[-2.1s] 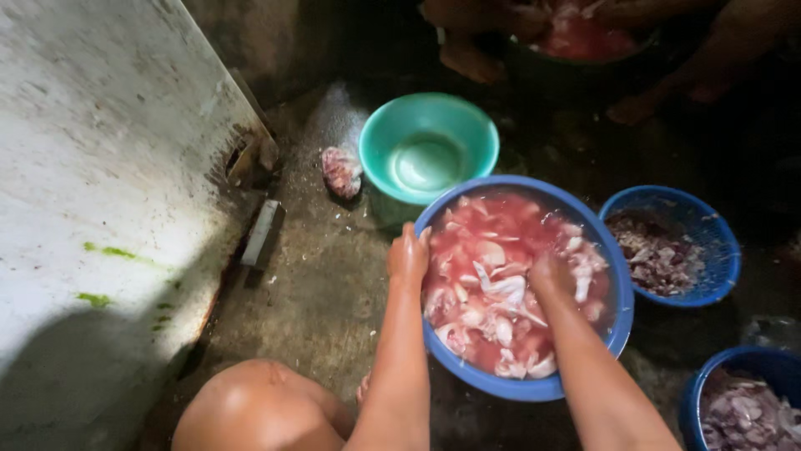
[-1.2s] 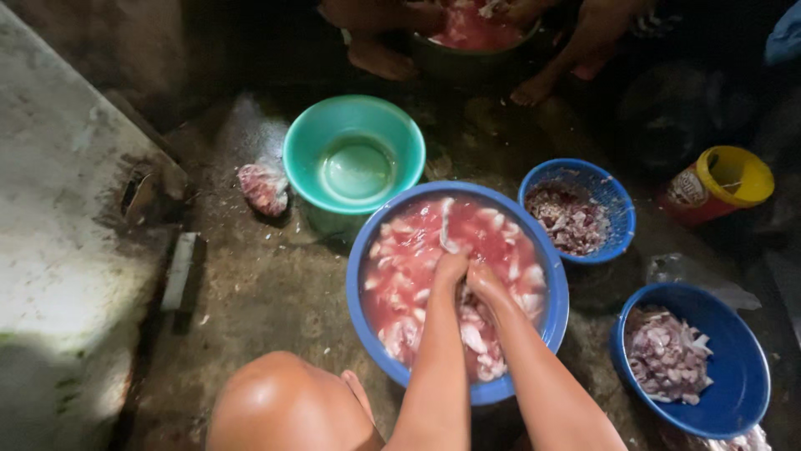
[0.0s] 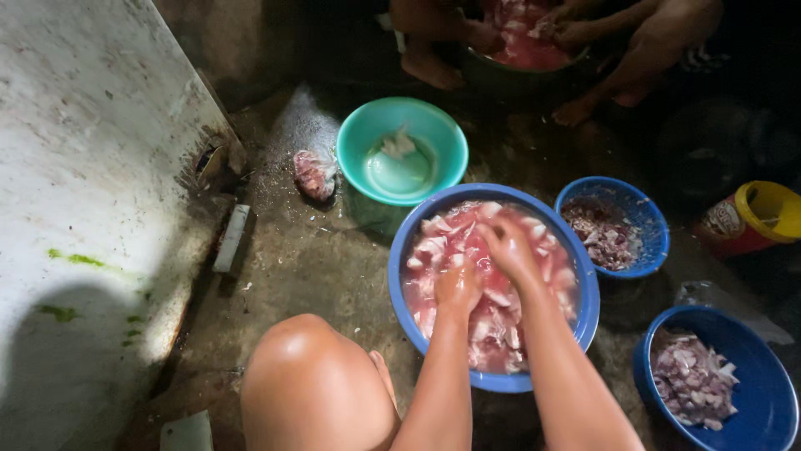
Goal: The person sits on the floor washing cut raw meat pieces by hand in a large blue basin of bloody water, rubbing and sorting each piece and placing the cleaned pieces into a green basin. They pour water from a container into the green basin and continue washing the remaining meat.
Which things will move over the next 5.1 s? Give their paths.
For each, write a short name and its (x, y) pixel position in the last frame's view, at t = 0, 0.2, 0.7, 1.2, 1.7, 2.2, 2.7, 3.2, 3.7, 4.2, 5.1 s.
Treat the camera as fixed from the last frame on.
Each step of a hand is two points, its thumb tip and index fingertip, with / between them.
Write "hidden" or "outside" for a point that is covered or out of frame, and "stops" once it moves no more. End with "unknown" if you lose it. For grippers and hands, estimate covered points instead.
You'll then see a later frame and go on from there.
small raw chicken piece: hidden hidden (461, 250) (487, 271) (497, 264) (487, 269) (426, 145) stops
pinkish raw chicken chunk: hidden hidden hidden hidden hidden hidden hidden (527, 235) (508, 233) (509, 240) (510, 244)
left hand: (481, 269)/(472, 260) (513, 260)/(507, 265) (471, 251)/(465, 240) (480, 248)/(471, 245) (497, 258)/(499, 254) (472, 248)/(470, 248) (473, 247)/(467, 256) (530, 270)/(520, 249) (509, 248)/(510, 249) (488, 243)/(485, 245) (493, 245)/(493, 260)
right hand: (481, 225)/(487, 219) (523, 254)/(506, 263) (529, 263)/(530, 262) (489, 274)/(483, 272) (500, 267)/(495, 258) (490, 276)/(488, 280) (514, 230)/(517, 219) (527, 257)/(521, 254) (514, 263)/(506, 263) (501, 273)/(496, 269) (504, 272)/(501, 269)

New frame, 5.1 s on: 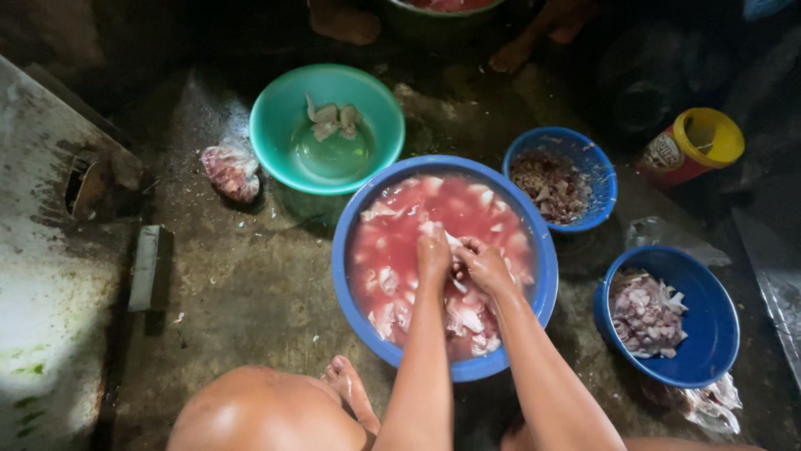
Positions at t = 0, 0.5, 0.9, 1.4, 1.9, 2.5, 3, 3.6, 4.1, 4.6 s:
pinkish raw chicken chunk: (448, 243) (443, 237) (448, 244) (456, 242) (318, 152) stops
long pale raw chicken wing: hidden hidden hidden hidden hidden hidden hidden hidden (475, 224) (489, 213)
left hand: (440, 222)/(443, 236) (442, 219)/(448, 232) (426, 214)/(434, 226) (405, 221)/(405, 232) (406, 223)/(395, 224) (476, 235)/(467, 224) (437, 199)/(453, 215) (426, 209)/(403, 202) (470, 221)/(481, 231) (465, 226)/(454, 200)
right hand: (455, 249)/(452, 245) (454, 237)/(453, 235) (456, 238)/(453, 247) (482, 233)/(471, 234) (422, 171)/(424, 167) (469, 212)/(465, 223) (470, 219)/(451, 226) (482, 225)/(475, 209) (484, 224)/(484, 218) (495, 208)/(489, 209)

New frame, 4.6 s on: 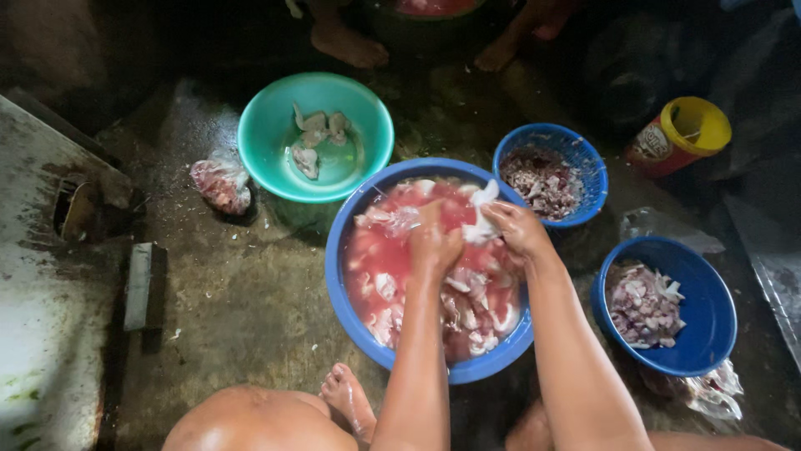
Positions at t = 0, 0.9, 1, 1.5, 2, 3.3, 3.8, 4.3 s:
long pale raw chicken wing: (481, 213) (431, 224) (419, 224) (458, 255) (320, 142) stops
left hand: (455, 228)/(443, 202) (465, 218)/(469, 218) (442, 215)/(449, 221) (412, 187)/(411, 190) (431, 195)/(418, 173) (439, 240)/(430, 223) (420, 221)/(424, 217) (447, 222)/(441, 227)
right hand: (485, 208)/(479, 210) (456, 235)/(447, 246) (447, 246)/(439, 256) (463, 254)/(465, 260) (421, 146)/(431, 126) (444, 240)/(441, 240) (447, 230)/(446, 225) (439, 247)/(442, 244)

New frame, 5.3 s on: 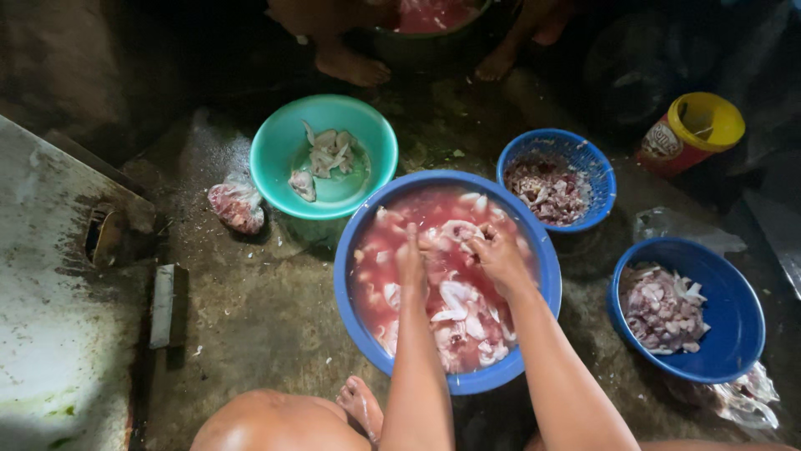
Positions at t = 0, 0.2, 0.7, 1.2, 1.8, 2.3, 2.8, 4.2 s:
pale raw chicken piece: (456, 234) (446, 235) (445, 258) (353, 153) stops
pale raw chicken piece: hidden hidden hidden hidden (470, 235) (473, 235) (441, 239) (460, 250)
left hand: (420, 225)/(432, 242) (446, 223)/(452, 227) (397, 229)/(410, 237) (457, 242)/(449, 238) (462, 235)/(466, 236) (430, 226)/(453, 230) (452, 227)/(438, 227) (449, 223)/(458, 234)
right hand: (466, 237)/(464, 236) (451, 251)/(448, 249) (444, 266)/(449, 262) (417, 190)/(424, 179) (467, 238)/(478, 230) (483, 231)/(477, 223) (475, 240)/(478, 232) (469, 246)/(463, 246)

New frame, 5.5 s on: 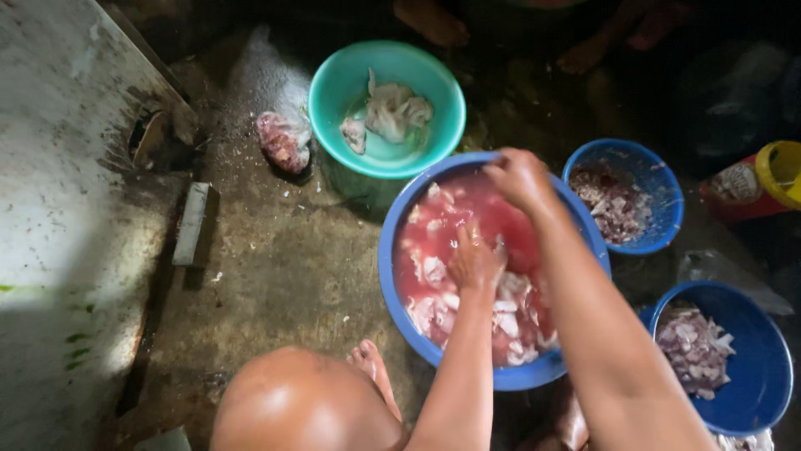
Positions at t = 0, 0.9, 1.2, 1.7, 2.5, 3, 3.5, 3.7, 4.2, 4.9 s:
raw chicken drumstick: hidden (535, 231) (511, 248) (511, 250) (408, 150) hidden hidden hidden hidden hidden
plump white raw chicken piece: hidden hidden hidden hidden hidden (537, 250) (501, 218) (505, 219) (487, 252) (483, 261)
left hand: (497, 238)/(468, 219) (534, 233)/(533, 225) (495, 228)/(491, 232) (497, 229)/(495, 226) (495, 232)/(481, 238) (535, 259)/(529, 237) (500, 215)/(497, 214) (522, 228)/(521, 238) (481, 208)/(489, 220) (465, 214)/(466, 221)
right hand: (485, 169)/(492, 161) (547, 234)/(531, 244) (529, 240)/(524, 245) (521, 239)/(509, 241) (513, 230)/(509, 222) (546, 217)/(540, 223) (504, 235)/(500, 234) (513, 232)/(507, 238) (505, 248)/(493, 259) (497, 264)/(490, 266)

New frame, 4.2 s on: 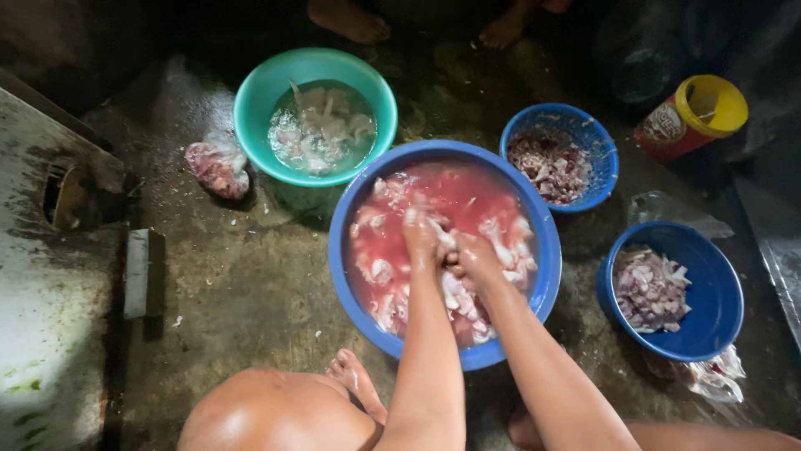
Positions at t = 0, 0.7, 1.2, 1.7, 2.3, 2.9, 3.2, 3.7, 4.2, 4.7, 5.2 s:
plump white raw chicken piece: (441, 237) (440, 245) (464, 232) (453, 235) (331, 148) hidden hidden hidden hidden hidden hidden
slender white raw chicken piece: hidden hidden hidden hidden hidden (444, 219) (453, 234) (447, 235) (448, 234) (435, 235) (409, 189)
left hand: (422, 195)/(433, 205) (410, 204)/(414, 211) (447, 216)/(444, 220) (439, 218)/(438, 224) (433, 224)/(421, 222) (464, 208)/(444, 202) (440, 207)/(442, 215) (431, 203)/(424, 212) (428, 220)/(429, 227) (407, 206)/(418, 213) (396, 219)/(375, 208)
right hand: (454, 229)/(445, 242) (451, 246)/(446, 249) (478, 215)/(465, 215) (464, 228)/(462, 241) (470, 218)/(482, 216) (467, 226)/(464, 230) (463, 233)/(457, 246) (453, 242)/(456, 230) (458, 227)/(457, 227) (440, 243)/(445, 235) (427, 172)/(437, 176)

